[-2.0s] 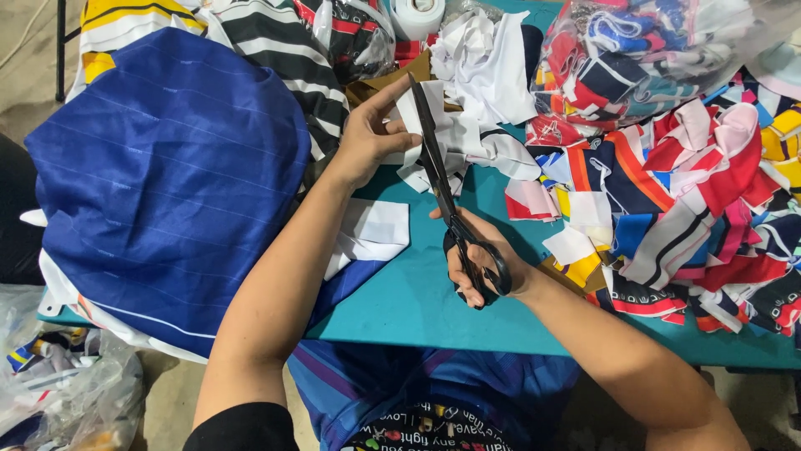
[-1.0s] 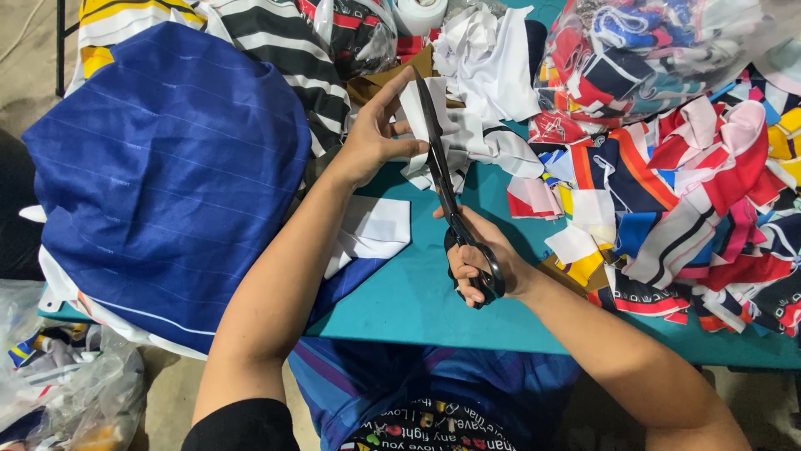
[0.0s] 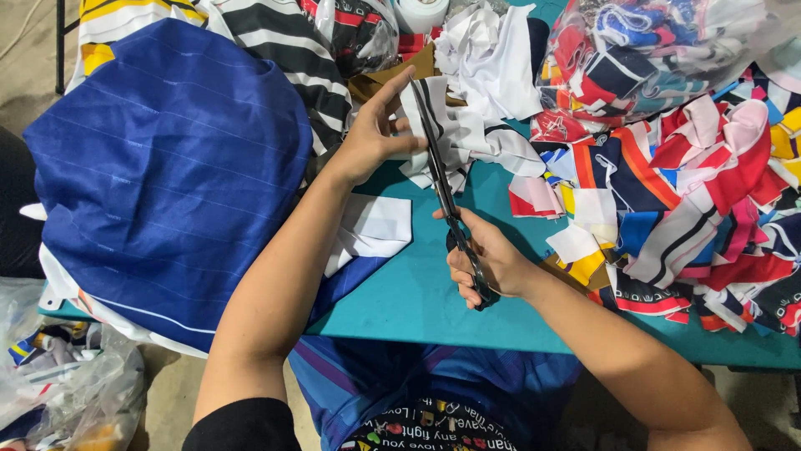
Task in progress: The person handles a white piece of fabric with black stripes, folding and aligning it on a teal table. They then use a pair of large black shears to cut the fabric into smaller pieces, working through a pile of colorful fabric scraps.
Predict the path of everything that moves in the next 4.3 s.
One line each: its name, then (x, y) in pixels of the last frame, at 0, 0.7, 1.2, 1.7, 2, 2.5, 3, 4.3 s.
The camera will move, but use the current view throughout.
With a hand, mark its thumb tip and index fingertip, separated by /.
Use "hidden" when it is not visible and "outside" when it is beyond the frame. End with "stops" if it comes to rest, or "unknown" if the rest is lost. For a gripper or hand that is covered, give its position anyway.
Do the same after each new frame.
white fabric piece with black stripes: (424, 106) (409, 93) (403, 88) (404, 92) (404, 90) (415, 94) (416, 95) (418, 101)
left hand: (424, 143)/(413, 67) (410, 113)/(407, 70) (403, 112)/(398, 62) (398, 98)/(400, 66) (403, 103)/(401, 65) (413, 118)/(406, 67) (424, 131)/(405, 62) (423, 143)/(406, 65)
right hand: (447, 257)/(432, 221) (464, 252)/(431, 219) (474, 252)/(435, 212) (484, 240)/(443, 205) (488, 240)/(443, 206) (486, 242)/(441, 206) (483, 240)/(440, 206) (463, 241)/(439, 208)

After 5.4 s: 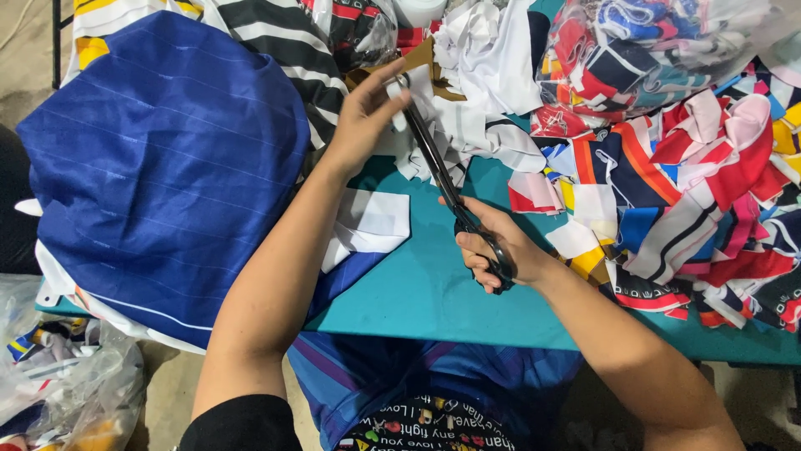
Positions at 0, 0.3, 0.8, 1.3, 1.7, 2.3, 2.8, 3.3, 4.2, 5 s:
left hand: (408, 98)/(406, 61) (387, 84)/(399, 66) (384, 86)/(395, 65) (387, 82)/(391, 57) (394, 98)/(396, 59) (403, 102)/(398, 61) (418, 127)/(403, 59) (418, 132)/(403, 59) (415, 138)/(405, 57) (415, 139)/(403, 54)
right hand: (458, 237)/(438, 202) (464, 253)/(433, 204) (477, 246)/(433, 207) (480, 244)/(432, 209) (485, 240)/(434, 207) (485, 240)/(436, 207) (481, 243)/(436, 202) (479, 244)/(437, 206) (467, 243)/(437, 205) (465, 243)/(437, 205)

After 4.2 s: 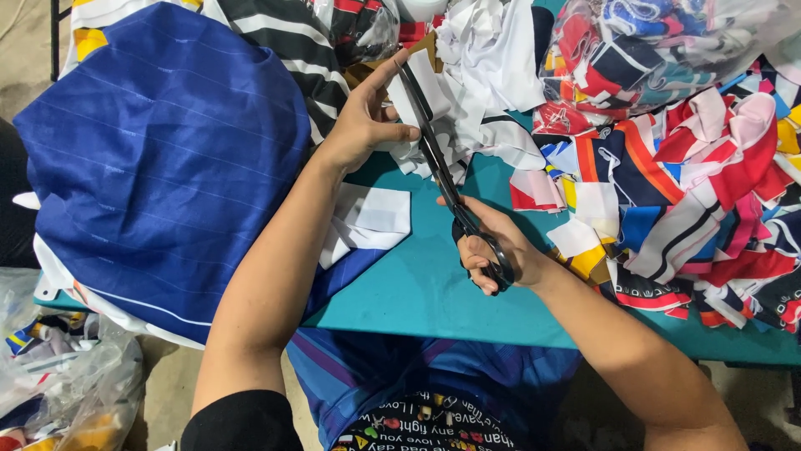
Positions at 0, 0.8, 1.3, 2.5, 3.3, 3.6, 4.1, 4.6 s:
left hand: (418, 134)/(408, 52) (418, 135)/(407, 49) (421, 139)/(408, 48) (404, 88)/(406, 58) (420, 125)/(407, 49) (420, 127)/(407, 50) (419, 127)/(408, 49) (409, 103)/(407, 57)

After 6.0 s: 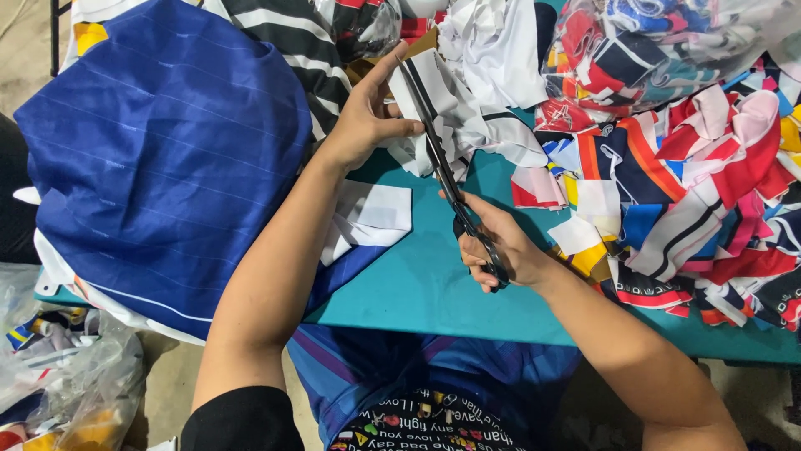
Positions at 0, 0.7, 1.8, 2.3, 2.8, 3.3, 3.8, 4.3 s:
white fabric piece with black stripes: (419, 86) (407, 81) (395, 69) (400, 73) (407, 79) (413, 81) stops
left hand: (421, 129)/(407, 45) (402, 83)/(405, 53) (389, 76)/(392, 46) (401, 102)/(400, 47) (409, 105)/(407, 47) (420, 118)/(407, 49) (422, 122)/(407, 47) (425, 128)/(406, 48)

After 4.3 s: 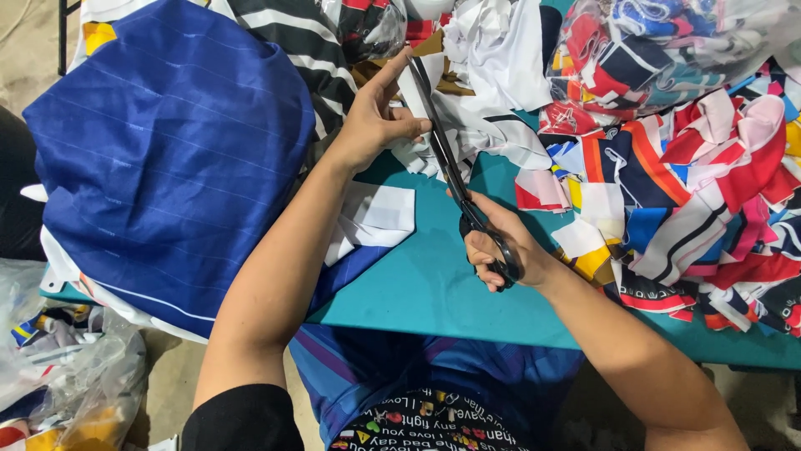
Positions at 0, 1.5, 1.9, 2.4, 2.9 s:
large black shears: (456, 182) (449, 192) (451, 191) (452, 198) (458, 195)
left hand: (429, 128)/(411, 47) (411, 104)/(412, 59) (417, 117)/(419, 61) (419, 121)/(421, 61) (431, 129)/(423, 58)
right hand: (471, 238)/(447, 190) (478, 240)/(440, 202) (478, 246)/(439, 201) (474, 246)/(440, 217) (485, 249)/(449, 221)

